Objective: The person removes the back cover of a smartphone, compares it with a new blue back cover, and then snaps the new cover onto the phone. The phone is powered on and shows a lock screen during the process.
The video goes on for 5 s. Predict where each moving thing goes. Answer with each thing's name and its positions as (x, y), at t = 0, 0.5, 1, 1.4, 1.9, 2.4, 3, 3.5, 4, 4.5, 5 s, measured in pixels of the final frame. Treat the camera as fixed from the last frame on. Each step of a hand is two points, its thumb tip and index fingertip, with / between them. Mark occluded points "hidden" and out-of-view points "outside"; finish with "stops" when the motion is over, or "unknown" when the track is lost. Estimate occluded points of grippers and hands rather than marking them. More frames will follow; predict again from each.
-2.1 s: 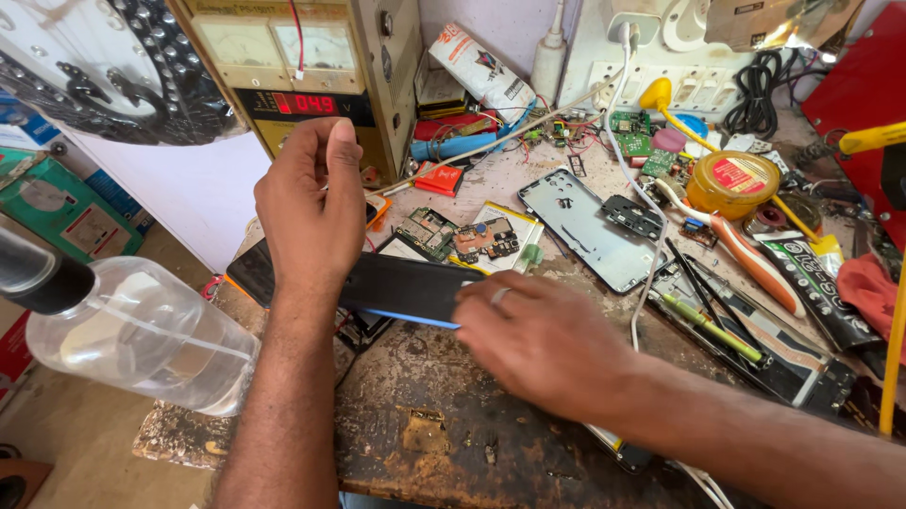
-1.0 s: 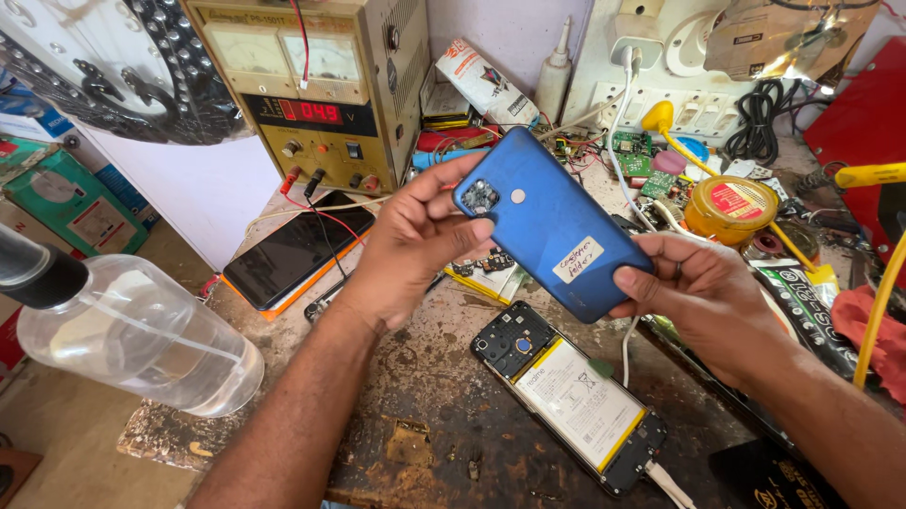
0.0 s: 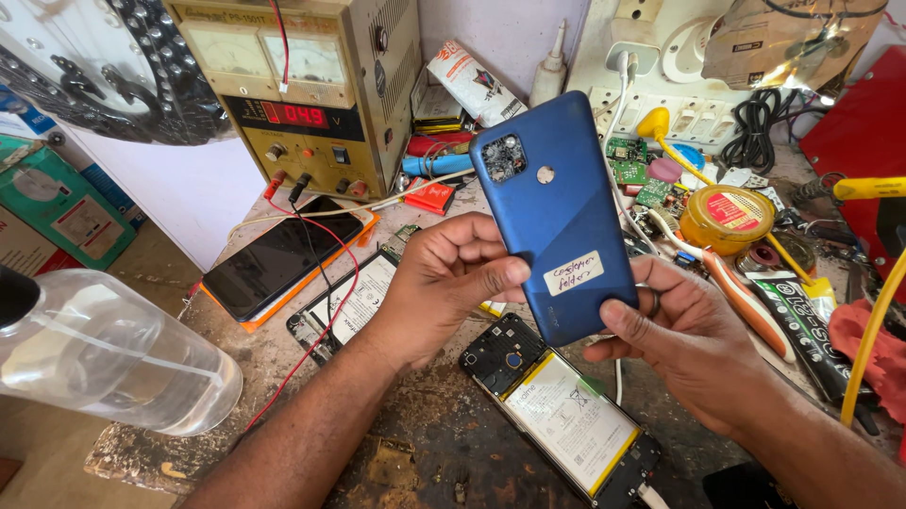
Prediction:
dark blue back cover with handwritten sticker: (553, 219) (559, 222) (557, 225) (562, 234) (569, 248) (568, 246) (731, 234) (721, 281) stops
left hand: (519, 266)/(523, 243) (518, 271)/(523, 245) (519, 268)/(525, 237) (523, 267)/(527, 243) (524, 273)/(537, 243) (522, 269)/(534, 242) (482, 231)/(489, 213) (485, 231)/(495, 216) (480, 224)/(488, 210) (481, 225)/(490, 208) (507, 247)/(511, 244)
right hand: (610, 307)/(590, 285) (603, 312)/(584, 288) (602, 312)/(585, 291) (629, 296)/(599, 282) (625, 292)/(598, 277) (623, 298)/(598, 284) (728, 299)/(758, 301) (620, 314)/(641, 305) (581, 262)/(578, 251) (579, 260)/(577, 232) (561, 295)/(576, 274)

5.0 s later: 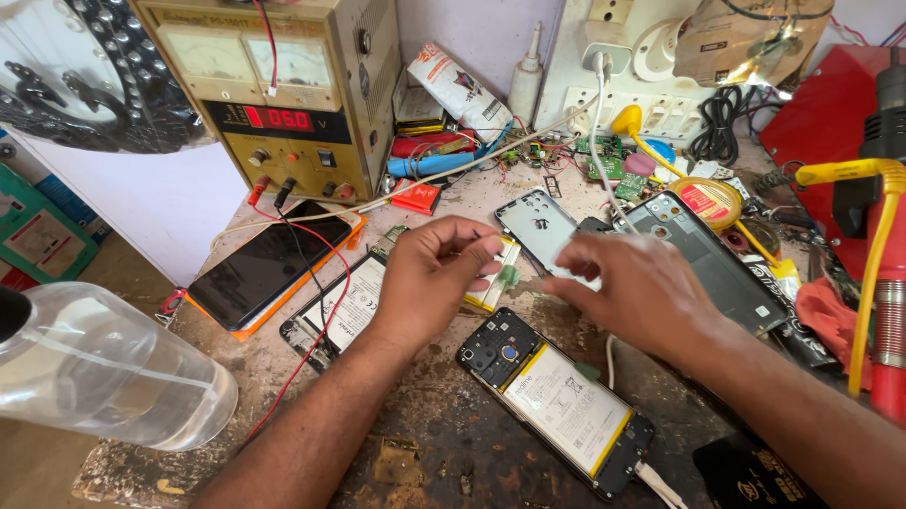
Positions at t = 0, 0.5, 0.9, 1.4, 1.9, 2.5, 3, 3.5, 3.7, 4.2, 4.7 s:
dark blue back cover with handwritten sticker: (704, 266) (704, 266) (704, 266) (704, 266) (704, 266) (704, 266) (704, 266) (704, 266) (704, 266) (693, 247) (664, 254)
bright blue back cover with grey inside: (546, 238) (545, 238) (569, 235) (573, 246) (568, 248) (545, 210) (536, 202) (583, 270) (552, 235) (554, 242) (556, 248)
left hand: (493, 245)/(497, 241) (466, 233)/(474, 206) (464, 236)/(477, 214) (465, 239)/(479, 214) (465, 241)/(484, 230) (522, 257)/(537, 242) (500, 244)/(525, 253) (488, 265)/(518, 282) (474, 246)/(499, 257) (485, 249)/(502, 248) (502, 267)/(513, 251)
right hand: (547, 289)/(560, 268) (578, 295)/(575, 273) (620, 258)/(609, 237) (612, 281)/(618, 229) (613, 285)/(624, 225) (566, 322)/(591, 257) (565, 356)/(575, 335) (555, 334)/(531, 314) (659, 258)/(666, 242) (729, 226)/(726, 204) (673, 240)/(654, 199)

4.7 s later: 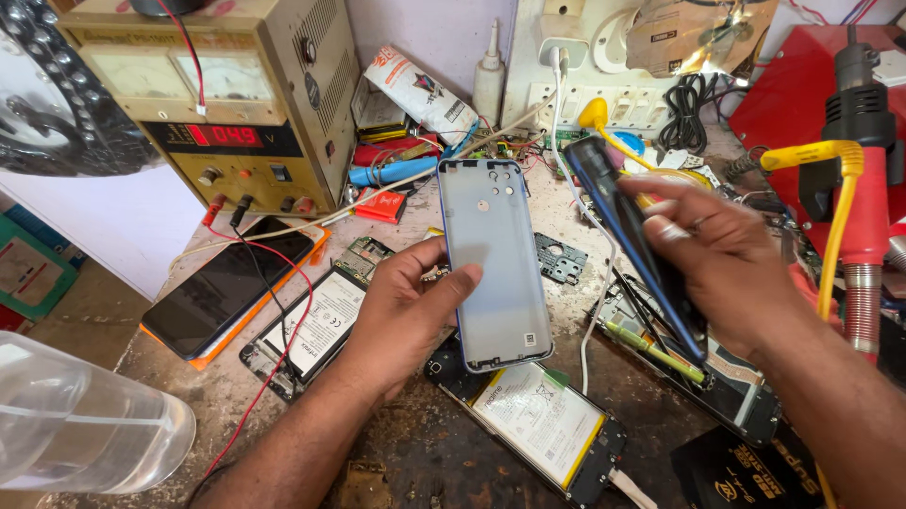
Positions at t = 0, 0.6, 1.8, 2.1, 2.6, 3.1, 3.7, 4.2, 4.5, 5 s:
dark blue back cover with handwritten sticker: (637, 247) (667, 242) (653, 266) (660, 267) (682, 244) hidden (725, 217) (670, 259) (665, 243) (665, 243)
bright blue back cover with grey inside: (494, 263) (512, 269) (567, 290) (570, 285) (555, 273) (512, 247) (544, 265) (508, 248) (504, 243) (568, 196)
left hand: (474, 272)/(486, 254) (495, 291)/(505, 267) (561, 339)/(549, 260) (545, 315)/(515, 228) (528, 314)/(516, 246) (493, 295)/(476, 228) (516, 308)/(501, 241) (492, 276)/(478, 220) (488, 271)/(476, 220) (497, 205)/(487, 174)
right hand: (646, 232)/(625, 192) (663, 226)/(615, 281) (637, 274)/(599, 274) (638, 264)/(598, 273) (657, 243)/(616, 268) (732, 235)/(657, 250) (722, 225)/(663, 243) (708, 233)/(690, 215) (679, 238)/(679, 224) (589, 285)/(582, 250)

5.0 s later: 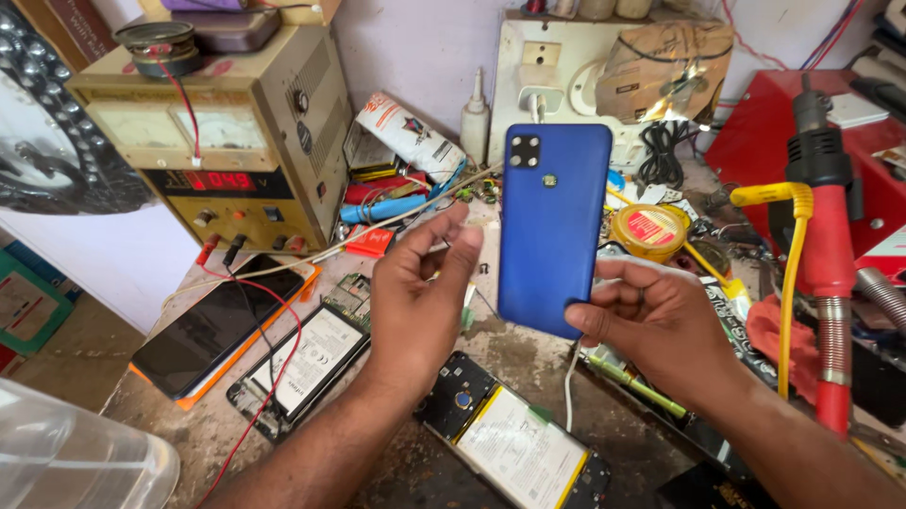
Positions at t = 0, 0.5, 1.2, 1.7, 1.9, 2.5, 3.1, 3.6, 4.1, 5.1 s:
bright blue back cover with grey inside: (552, 230) (523, 285) (530, 368) (532, 367) (537, 375) (479, 325) (540, 360) (558, 376) (561, 380) (565, 383)
left hand: (482, 241)/(472, 210) (511, 299)/(528, 292) (510, 345)/(547, 337) (509, 339)/(564, 332) (516, 350)/(571, 347) (473, 295)/(498, 278) (547, 357)/(539, 265) (575, 401)/(545, 253) (573, 421)/(540, 262) (593, 437)/(544, 262)
right hand: (575, 317)/(568, 282) (620, 288)/(617, 273) (573, 340)/(542, 332) (568, 333)/(544, 340) (570, 347)/(547, 350) (624, 270)/(630, 275) (609, 295)/(601, 279) (592, 311)/(587, 293) (591, 314)/(585, 293) (586, 318)/(585, 292)

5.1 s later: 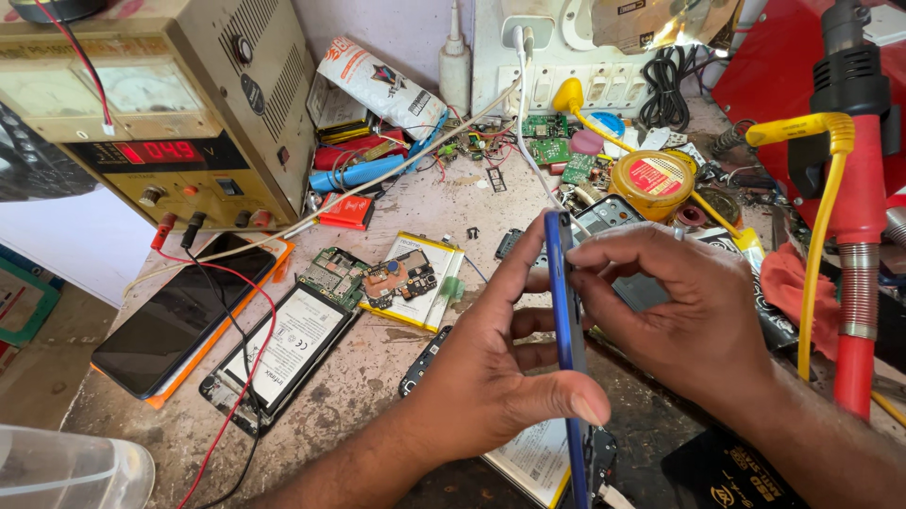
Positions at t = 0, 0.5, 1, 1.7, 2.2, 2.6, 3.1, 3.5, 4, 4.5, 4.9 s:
bright blue back cover with grey inside: (566, 353) (578, 343) (558, 344) (564, 339) (571, 337) (554, 336) (380, 201) (397, 192) (485, 238) (514, 280) (507, 293)
black smartphone with yellow-edged battery: (527, 455) (527, 455) (527, 455) (527, 455) (527, 455) (527, 455) (527, 455) (505, 394) (623, 277) (582, 274) (563, 289)
white charging cable: (538, 173) (538, 173) (538, 173) (538, 173) (538, 173) (538, 173) (538, 173) (538, 173) (539, 426) (506, 459) (514, 474)
left hand: (599, 413)/(539, 222) (617, 472)/(535, 218) (579, 416)/(509, 213) (596, 455)/(502, 221) (613, 476)/(508, 236) (571, 431)/(488, 224) (332, 165)/(365, 158) (330, 139)/(388, 151) (456, 195)/(456, 165) (520, 261)/(480, 191) (504, 244)/(516, 215)
right hand: (586, 281)/(585, 252) (588, 282)/(592, 235) (587, 291)/(570, 262) (574, 304)/(560, 281) (579, 309)/(573, 286) (586, 292)/(563, 246) (525, 443)/(528, 344) (556, 453)/(549, 328) (634, 276)/(619, 225) (584, 291)/(598, 226) (564, 303)/(588, 231)

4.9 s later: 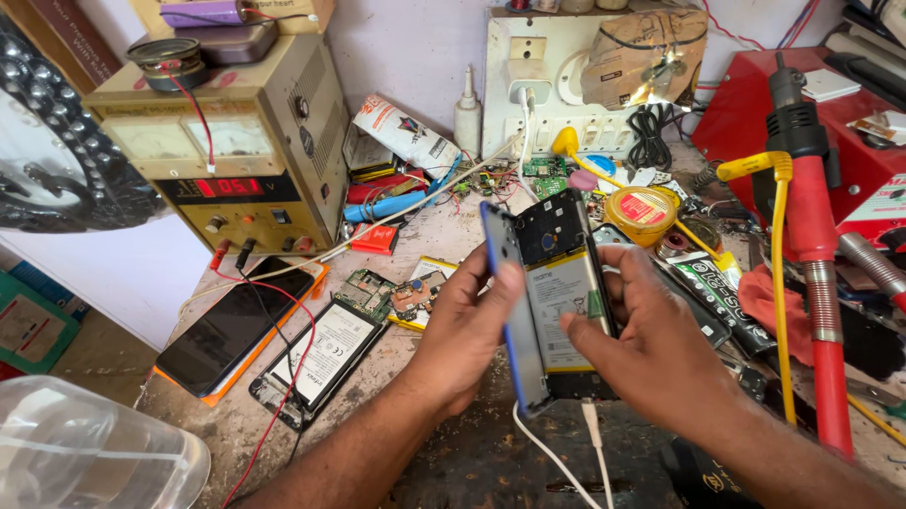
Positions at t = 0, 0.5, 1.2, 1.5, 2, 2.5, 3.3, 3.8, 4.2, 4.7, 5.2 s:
bright blue back cover with grey inside: (515, 311) (516, 326) (528, 318) (544, 322) (543, 313) (553, 328) (559, 337) (540, 312) (543, 307) (487, 248) (452, 237)
black smartphone with yellow-edged battery: (563, 297) (570, 308) (577, 306) (594, 312) (595, 305) (615, 311) (574, 334) (568, 309) (563, 302) (501, 246) (462, 237)
white charging cable: (527, 431) (542, 437) (530, 419) (534, 420) (545, 427) (551, 436) (565, 464) (557, 450) (552, 433) (589, 391) (529, 359)
left hand: (512, 265)/(522, 243) (484, 266)/(523, 273) (508, 284)/(498, 239) (516, 299)/(523, 279) (503, 298)/(508, 268) (520, 316)/(522, 275) (537, 325)/(534, 279) (509, 294)/(506, 270) (520, 296)/(512, 263) (493, 261)/(479, 243) (475, 249)/(450, 232)
right hand: (567, 319)/(586, 256) (551, 331)/(574, 242) (558, 335)/(570, 253) (578, 334)/(575, 261) (624, 319)/(574, 293) (590, 343)/(563, 315) (592, 345)/(581, 289) (599, 325)/(574, 301) (586, 341)/(602, 245) (565, 340)/(579, 301) (539, 302)/(544, 289)

